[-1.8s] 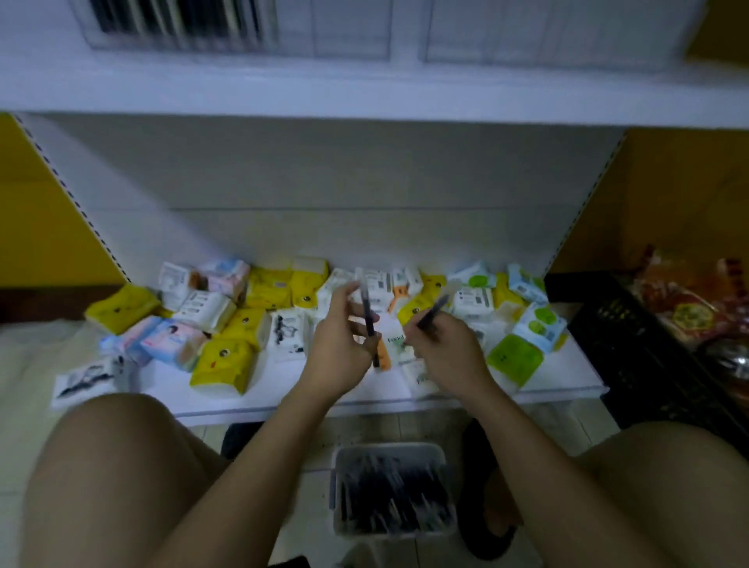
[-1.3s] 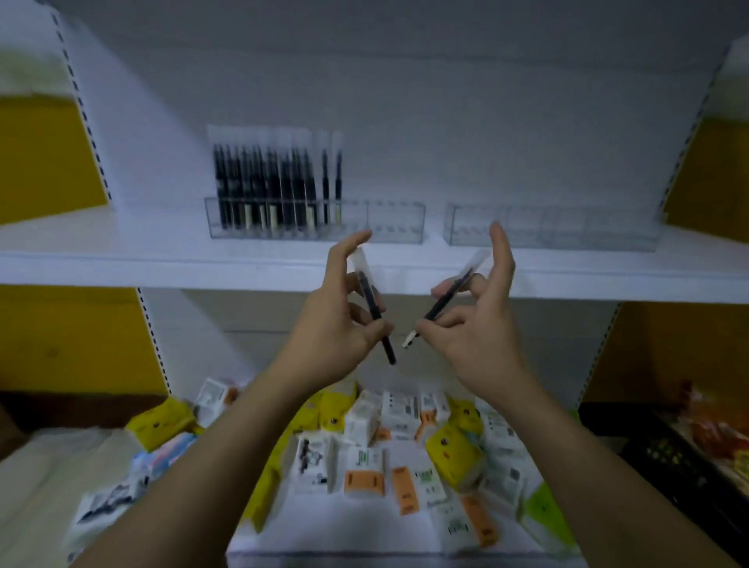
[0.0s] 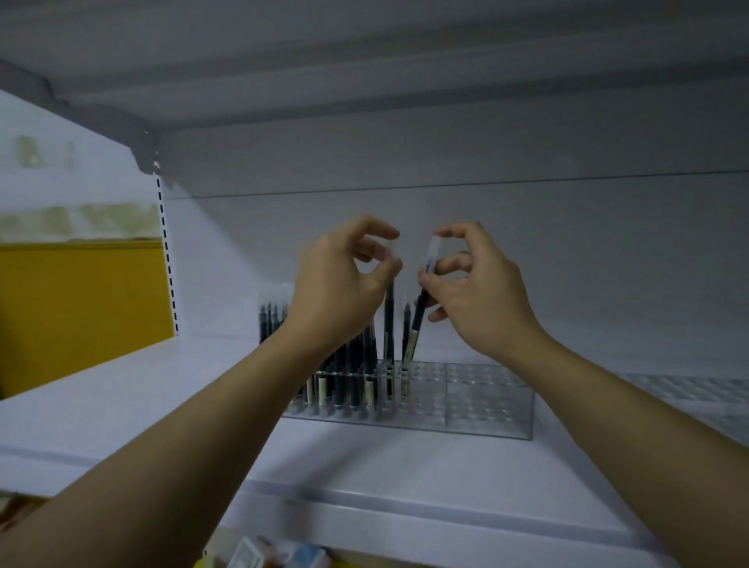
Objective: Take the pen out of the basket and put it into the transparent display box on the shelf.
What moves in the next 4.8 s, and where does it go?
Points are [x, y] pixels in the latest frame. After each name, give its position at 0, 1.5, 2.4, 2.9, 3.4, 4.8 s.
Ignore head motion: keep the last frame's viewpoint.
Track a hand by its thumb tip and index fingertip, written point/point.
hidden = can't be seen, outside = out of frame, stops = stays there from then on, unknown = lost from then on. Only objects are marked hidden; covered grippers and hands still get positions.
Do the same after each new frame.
black pen with clear cap: [390, 307] [390, 349] [390, 349] hidden hidden hidden
black pen with clear cap: [421, 305] [407, 350] [407, 350] hidden hidden hidden
left hand: [403, 256]/[400, 232] [380, 311]/[386, 269] outside outside outside outside
right hand: [420, 270]/[432, 232] [411, 321]/[409, 265] outside outside outside outside

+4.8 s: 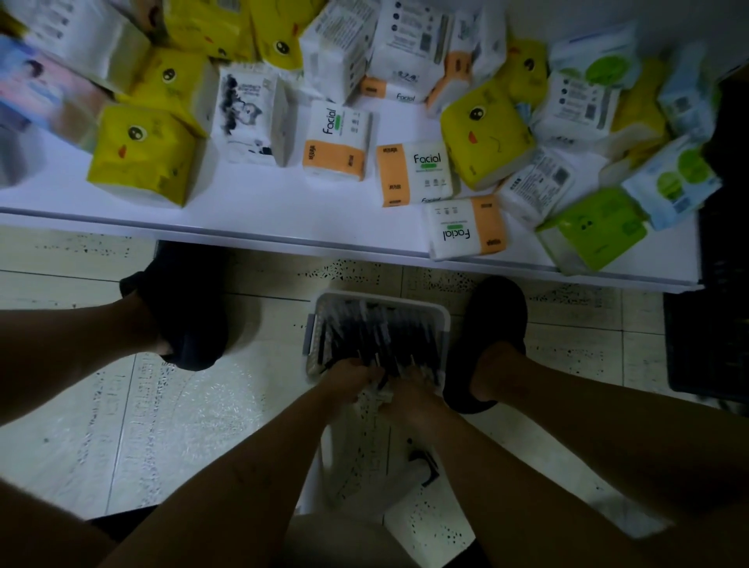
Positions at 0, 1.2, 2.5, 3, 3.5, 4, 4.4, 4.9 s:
left hand: [382, 370]/[377, 372] [356, 387]/[346, 349] unknown
right hand: [377, 404]/[387, 365] [404, 377]/[406, 379] unknown

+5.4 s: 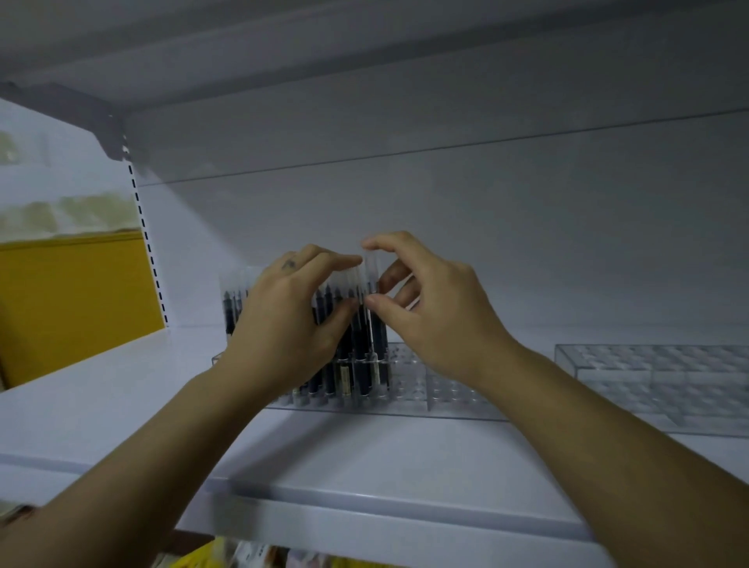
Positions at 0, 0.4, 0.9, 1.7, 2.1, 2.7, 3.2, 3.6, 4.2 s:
black pen with clear cap: [374, 321] [379, 323] [379, 336] [379, 336] [379, 336] hidden hidden hidden hidden
left hand: [356, 300]/[357, 262] [358, 299]/[360, 261] [356, 297]/[359, 260] [355, 373]/[348, 285] outside/[434, 549] outside outside outside outside
right hand: [364, 293]/[360, 239] [368, 293]/[369, 241] [392, 305]/[365, 258] [379, 405]/[401, 270] outside/[514, 527] outside outside outside outside

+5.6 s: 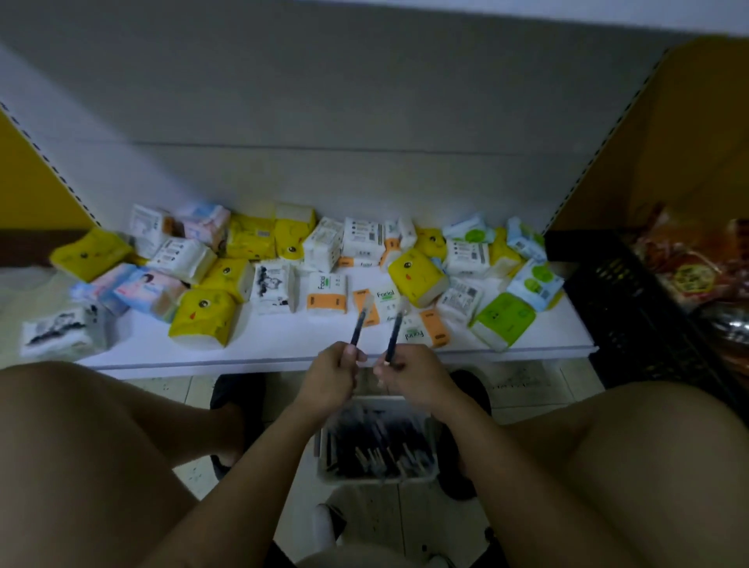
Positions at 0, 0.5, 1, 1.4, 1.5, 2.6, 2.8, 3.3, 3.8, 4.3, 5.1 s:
black pen with clear cap: [357, 333] [334, 162] outside outside outside outside outside outside outside outside outside
black pen with clear cap: [393, 336] [394, 166] outside outside outside outside outside outside stops
left hand: [353, 342]/[364, 362] [322, 185]/[337, 147] outside outside outside outside outside outside outside outside [309, 6]/outside
right hand: [374, 366]/[377, 377] [360, 201]/[365, 193] outside outside outside outside outside outside outside outside [334, 56]/outside

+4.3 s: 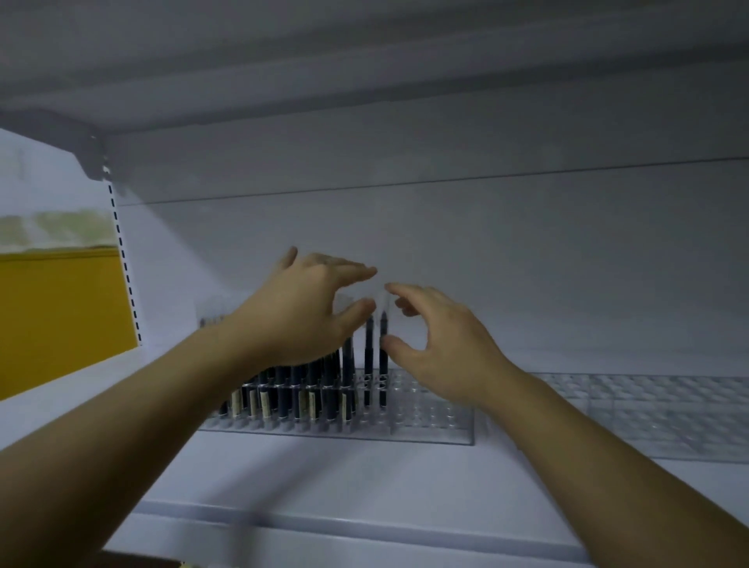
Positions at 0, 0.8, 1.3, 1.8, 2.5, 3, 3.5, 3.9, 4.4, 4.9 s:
left hand: [375, 295]/[378, 259] outside/[403, 532] outside outside outside unknown
right hand: [379, 335]/[385, 280] outside/[453, 522] outside outside outside outside outside outside outside outside

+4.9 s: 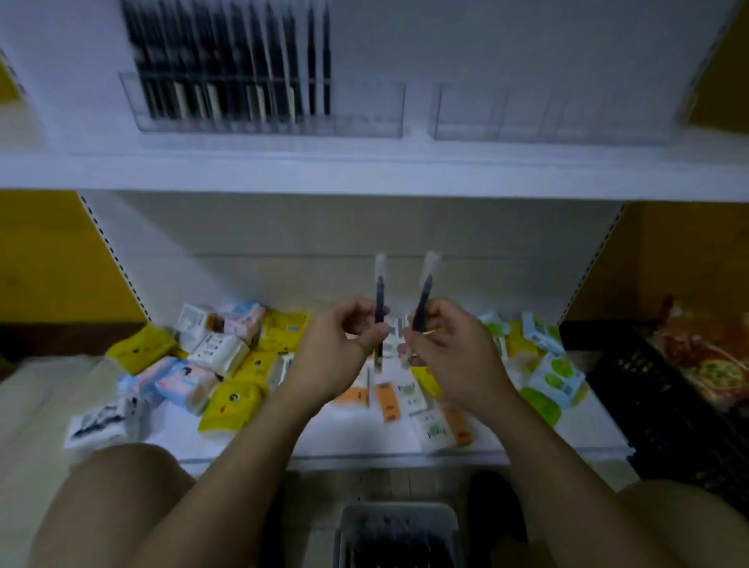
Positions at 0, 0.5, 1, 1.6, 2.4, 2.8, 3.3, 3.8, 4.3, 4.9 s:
black pen with clear cap: [379, 312] [364, 147] [328, 13] [308, 25] [309, 66] [306, 84] [313, 89] stops
black pen with clear cap: [421, 309] [411, 138] [390, 34] [341, 34] [330, 70] [326, 72] [330, 89] stops
left hand: [385, 324]/[388, 317] [380, 133]/outside outside outside outside outside outside [314, 20]/outside [348, 192]/[335, 120] [384, 407]/[363, 362]
right hand: [402, 332]/[406, 323] [388, 137]/outside outside outside outside outside [331, 7]/outside [319, 52]/outside [346, 196]/[355, 93] [376, 406]/[386, 345]

